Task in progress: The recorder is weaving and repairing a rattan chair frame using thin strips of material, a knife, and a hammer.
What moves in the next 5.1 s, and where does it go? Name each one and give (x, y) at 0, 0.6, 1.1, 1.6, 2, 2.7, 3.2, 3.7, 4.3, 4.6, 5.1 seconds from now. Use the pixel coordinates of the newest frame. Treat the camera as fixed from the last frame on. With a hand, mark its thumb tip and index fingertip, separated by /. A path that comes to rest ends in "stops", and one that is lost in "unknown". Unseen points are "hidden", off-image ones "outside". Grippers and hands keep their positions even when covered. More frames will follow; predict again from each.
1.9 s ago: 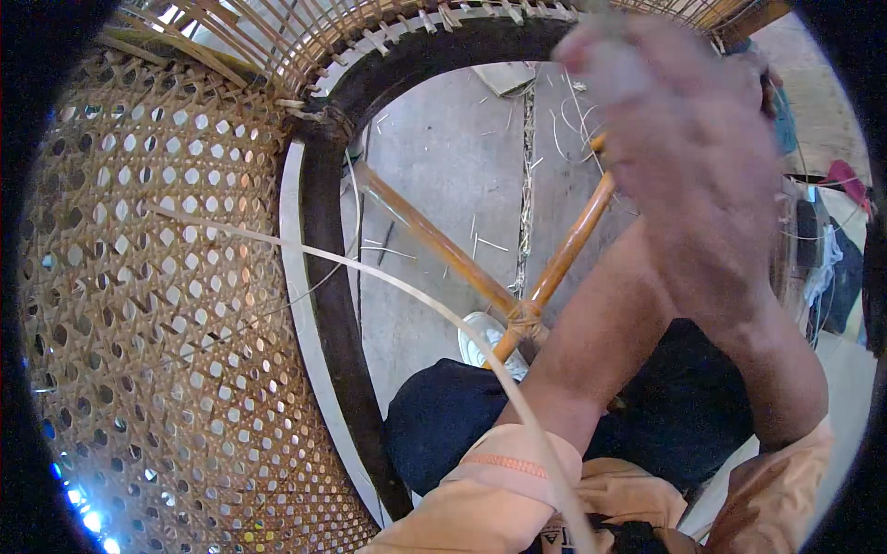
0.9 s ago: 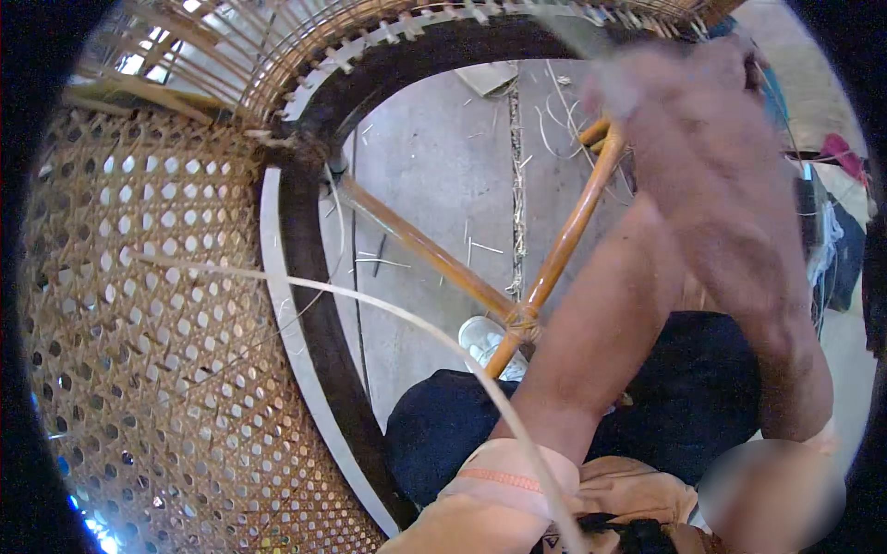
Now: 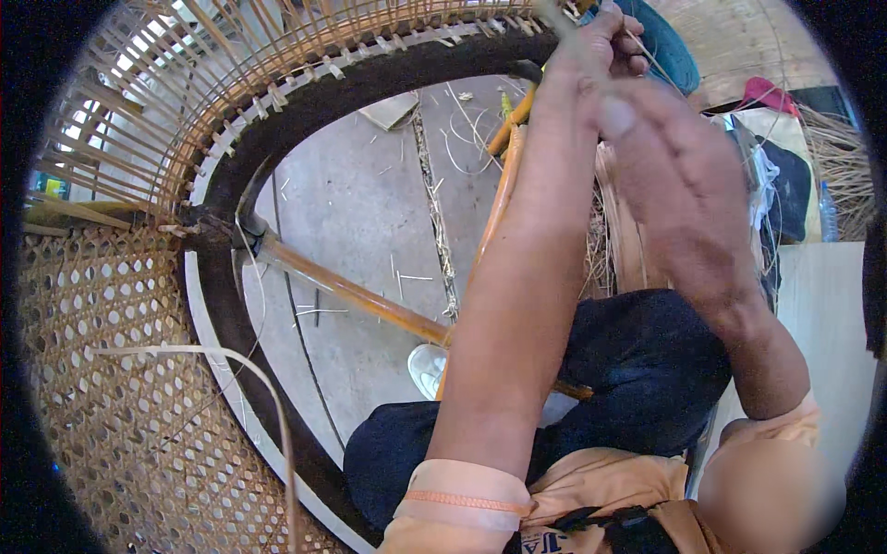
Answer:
small knife with dark wrapped handle: (585, 62) (597, 79) (633, 84) (632, 90) (556, 74) (468, 144) (745, 270) (789, 307) (783, 249) hidden hidden
dark metal hammer: hidden hidden hidden hidden hidden hidden hidden (806, 256) (806, 256) (778, 235) (778, 244)
long thin rattan strip: (663, 69) (674, 88) (685, 93) (683, 87) (675, 77) (670, 89) (654, 60) (641, 41) (650, 38) outside (706, 49)
left hand: outside/(622, 27) (621, 6)/(639, 31) outside/(632, 18) (616, 8)/(626, 28) (615, 15)/(624, 33) (622, 29)/(631, 46) (627, 84)/(620, 65) (525, 69)/(535, 76) (530, 77)/(532, 88) (566, 76)/(562, 90) (639, 64)/(627, 80)
right hand: (610, 105)/(586, 95) (617, 127)/(602, 111) (626, 108)/(610, 109) (632, 112)/(619, 123) (565, 112)/(548, 102) (487, 164)/(493, 145) (604, 141)/(607, 129) (783, 318)/(782, 311) (779, 257)/(776, 254) (753, 224)/(755, 223) (759, 239)/(759, 236)

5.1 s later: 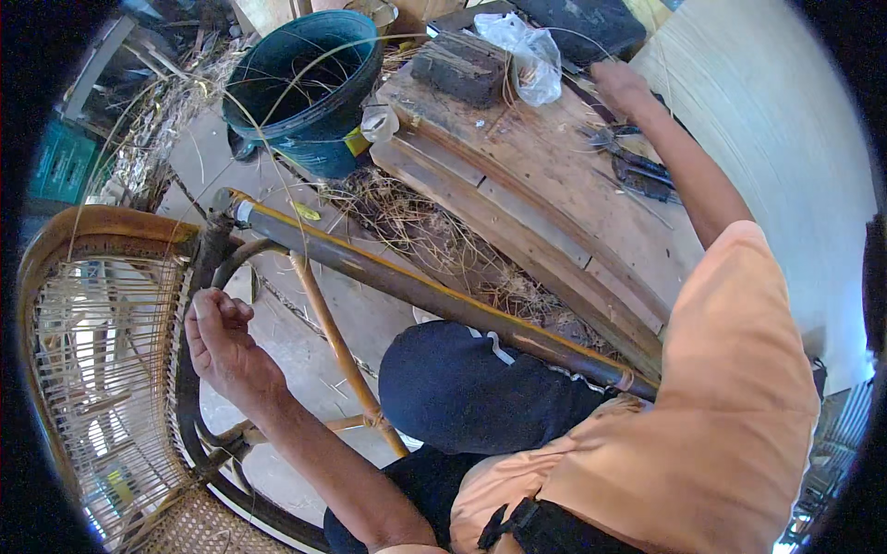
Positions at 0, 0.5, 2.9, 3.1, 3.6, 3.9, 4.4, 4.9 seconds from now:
dark metal hammer: (599, 83) (673, 58) (207, 409) (212, 386) (208, 381) hidden hidden hidden
left hand: (200, 302)/(216, 297) (470, 275)/(469, 242) (199, 452)/(217, 440) (198, 454)/(216, 443) (195, 453)/(211, 442) (188, 454)/(206, 441) (196, 457)/(213, 445) (198, 462)/(212, 449)
right hand: (601, 80)/(600, 76) (679, 19)/(677, 24) (193, 385)/(198, 371) (203, 372)/(195, 357) (183, 412)/(180, 395) (179, 446)/(175, 429) (167, 420)/(165, 402) (172, 426)/(170, 408)

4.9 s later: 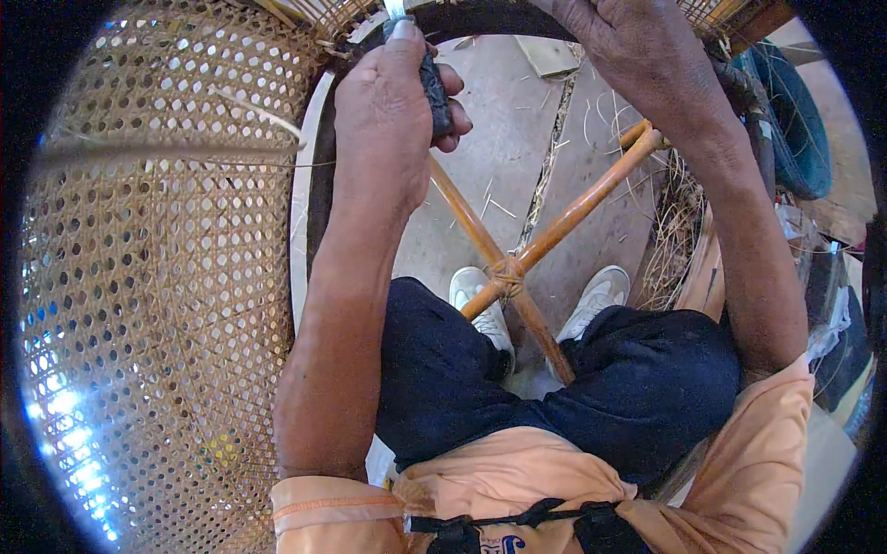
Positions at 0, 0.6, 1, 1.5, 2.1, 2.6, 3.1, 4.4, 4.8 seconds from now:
small knife with dark wrapped handle: (419, 55) (432, 50) (409, 58) (413, 55) (396, 61) (409, 79) (414, 67) (432, 54) (405, 70)
left hand: (410, 34)/(438, 59) (425, 27)/(449, 55) (400, 40)/(428, 67) (400, 37)/(429, 66) (387, 40)/(418, 69) (403, 59)/(429, 92) (406, 48)/(431, 77) (431, 36)/(451, 62) (403, 51)/(424, 78)
right hand: outside outside outside outside (511, 0)/(530, 1) outside (519, 9)/(532, 4) (518, 15)/(530, 13) (513, 19)/(526, 12)

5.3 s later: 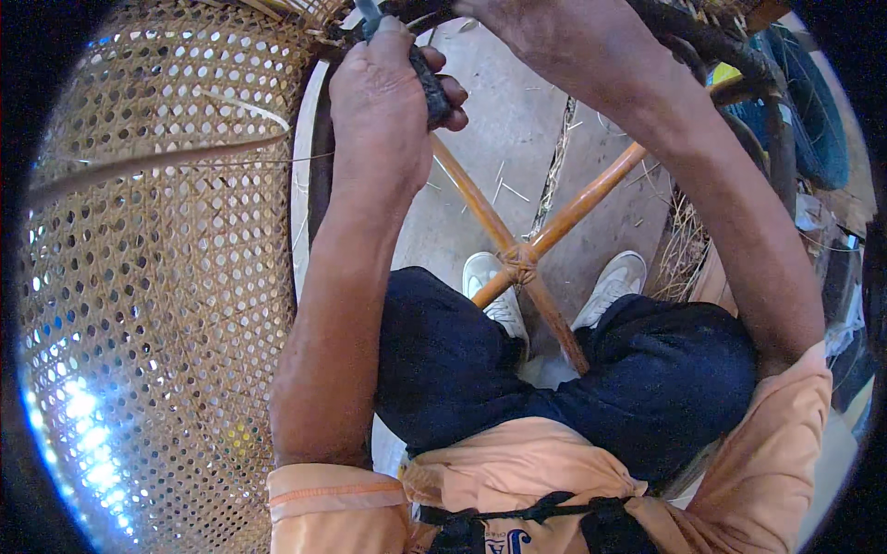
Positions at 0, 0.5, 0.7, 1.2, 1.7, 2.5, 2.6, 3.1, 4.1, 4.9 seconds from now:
small knife with dark wrapped handle: (399, 48) (393, 59) (400, 60) (386, 61) (376, 69) (383, 60) (382, 65) (388, 49) (475, 40) (432, 23)
dark metal hammer: hidden hidden hidden hidden hidden hidden hidden hidden (669, 40) (619, 2)
left hand: (399, 27)/(425, 48) (391, 36)/(415, 56) (389, 37)/(411, 59) (381, 38)/(406, 61) (368, 45)/(396, 66) (376, 40)/(402, 59) (378, 45)/(403, 60) (382, 30)/(412, 47) (480, 18)/(495, 44) (435, 10)/(454, 36)
right hand: outside outside outside (474, 13)/outside (473, 13)/(490, 0) (451, 12)/(472, 0) (443, 12)/outside outside (645, 17)/outside outside

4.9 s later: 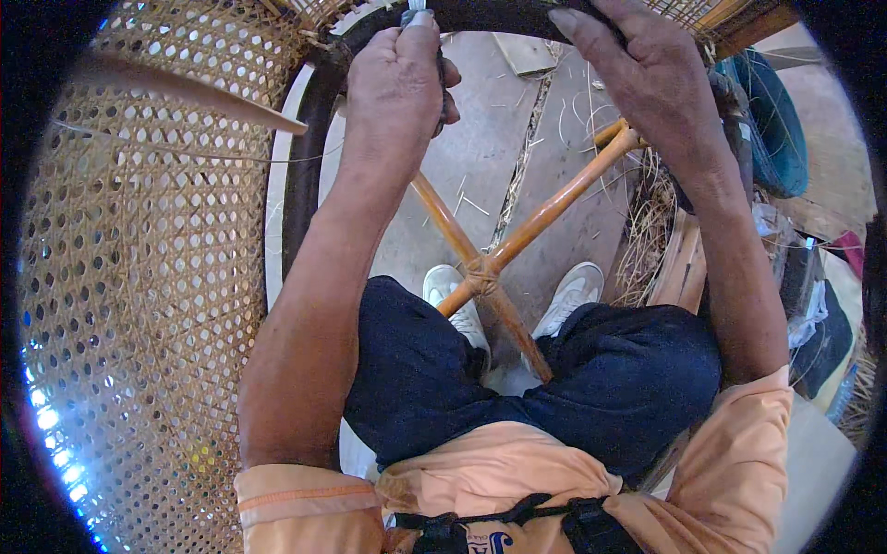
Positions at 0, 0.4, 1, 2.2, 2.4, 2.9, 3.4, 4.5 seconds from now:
small knife with dark wrapped handle: (424, 35) (424, 45) (414, 43) (457, 29) (460, 27) (468, 26) (461, 19) (445, 19)
dark metal hammer: (607, 30) (597, 28) (584, 25) (625, 38) (605, 38) (635, 30) (625, 25) (611, 22)
left hand: (430, 22)/(442, 49) (434, 32)/(448, 63) (421, 29)/(431, 57) (465, 26)/(475, 58) (474, 26)/(481, 56) (478, 22)/(491, 55) (473, 17)/(490, 47) (457, 16)/(472, 48)
right hand: (567, 19)/outside (568, 22)/outside (546, 12)/outside (586, 19)/outside (589, 29)/outside (602, 16)/outside (593, 18)/outside (565, 10)/outside

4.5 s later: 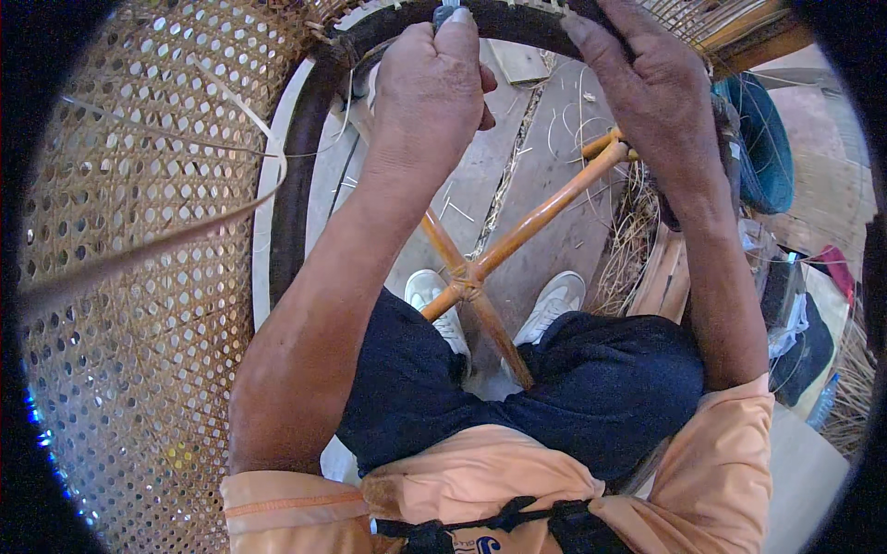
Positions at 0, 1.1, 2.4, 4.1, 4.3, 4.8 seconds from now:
small knife with dark wrapped handle: (450, 22) (417, 32) (417, 28) (588, 50) (574, 49) (576, 49)
dark metal hammer: (617, 39) (591, 43) (588, 24) (697, 82) stops
left hand: (464, 20)/(474, 54) (429, 26)/(438, 59) (428, 20)/(442, 60) (583, 41)/(619, 77) (568, 38)/(611, 68) (571, 38)/(610, 72)
right hand: (574, 23)/outside (561, 31)/outside (548, 9)/outside (686, 105)/(685, 70) (679, 107)/(682, 71) (681, 112)/(683, 72)

